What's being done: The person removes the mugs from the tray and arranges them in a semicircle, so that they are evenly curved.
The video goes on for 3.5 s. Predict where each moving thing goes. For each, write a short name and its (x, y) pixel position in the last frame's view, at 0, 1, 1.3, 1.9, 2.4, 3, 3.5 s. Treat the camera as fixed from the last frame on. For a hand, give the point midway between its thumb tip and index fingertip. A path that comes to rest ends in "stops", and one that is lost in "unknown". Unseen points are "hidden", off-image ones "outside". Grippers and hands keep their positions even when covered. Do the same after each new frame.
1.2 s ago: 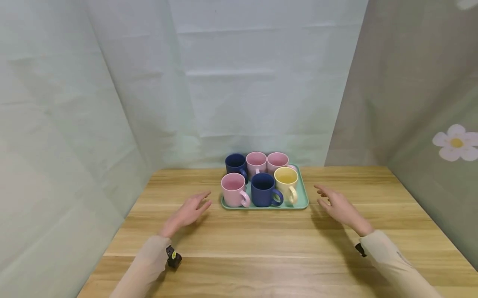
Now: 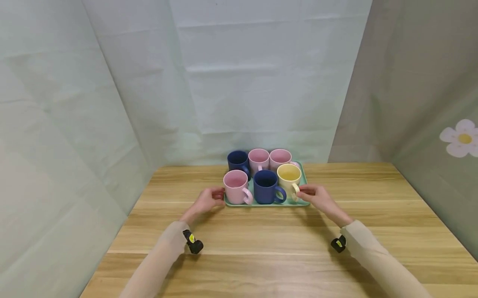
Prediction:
yellow mug: (289, 180) (289, 180) (291, 181) (298, 180) (301, 180) (295, 183) (284, 191)
right hand: (289, 192) (288, 192) (290, 191) (302, 191) (307, 191) (305, 192) (295, 198)

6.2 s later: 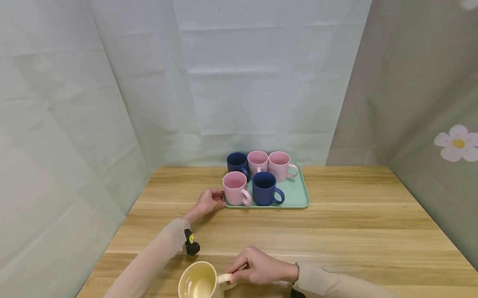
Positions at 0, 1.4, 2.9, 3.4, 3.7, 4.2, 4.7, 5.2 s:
dark blue mug: (264, 189) (264, 189) (264, 189) (264, 189) (265, 188) (269, 190) (266, 197) (256, 208)
right hand: (218, 281) (230, 264) (269, 193) (270, 194) (273, 193) (278, 196) (277, 204) (268, 213)

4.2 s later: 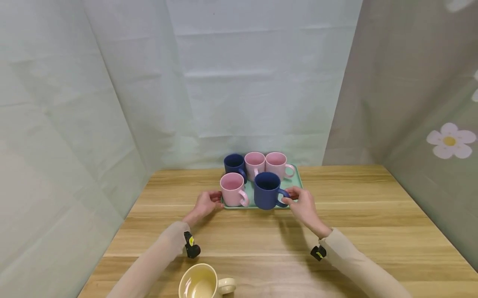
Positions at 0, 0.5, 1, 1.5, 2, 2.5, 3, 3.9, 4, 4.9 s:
dark blue mug: (267, 190) (264, 197) (254, 209) (247, 217) (236, 228) (226, 236) (222, 240) stops
right hand: (275, 196) (274, 204) (266, 212) (259, 220) (249, 229) (238, 239) (233, 245) (233, 249) (233, 249) (241, 209)

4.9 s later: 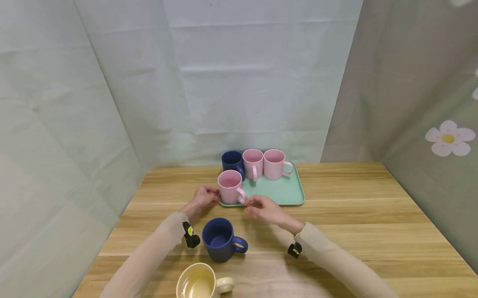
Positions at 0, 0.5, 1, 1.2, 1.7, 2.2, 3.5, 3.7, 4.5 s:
pink mug: (230, 187) (230, 187) (230, 187) (230, 187) (231, 187) (236, 187) (244, 211) (246, 214) (247, 216)
right hand: (239, 208) (239, 194) (232, 197) (233, 197) (233, 196) (240, 194) (253, 220) (255, 222) (257, 224)

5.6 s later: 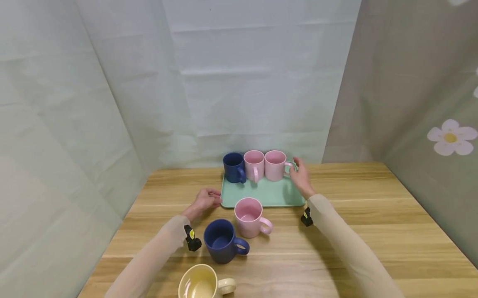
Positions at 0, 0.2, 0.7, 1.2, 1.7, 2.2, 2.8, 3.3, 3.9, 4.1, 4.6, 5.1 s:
pink mug: (275, 166) (275, 166) (278, 166) (280, 166) (282, 172) (281, 192) (285, 208) (286, 214) stops
right hand: (285, 163) (284, 165) (281, 171) (283, 173) (288, 179) (290, 198) (295, 215) (296, 221) (294, 225) (294, 224) (293, 218) (288, 197)

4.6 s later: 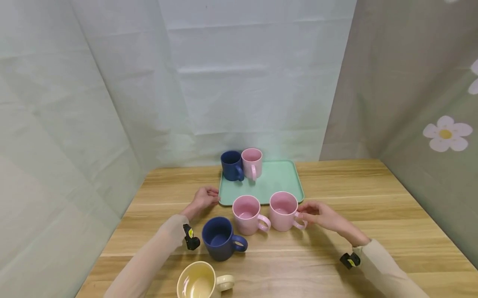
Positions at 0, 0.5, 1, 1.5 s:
right hand: (291, 215) (286, 194) (274, 180) (257, 173)

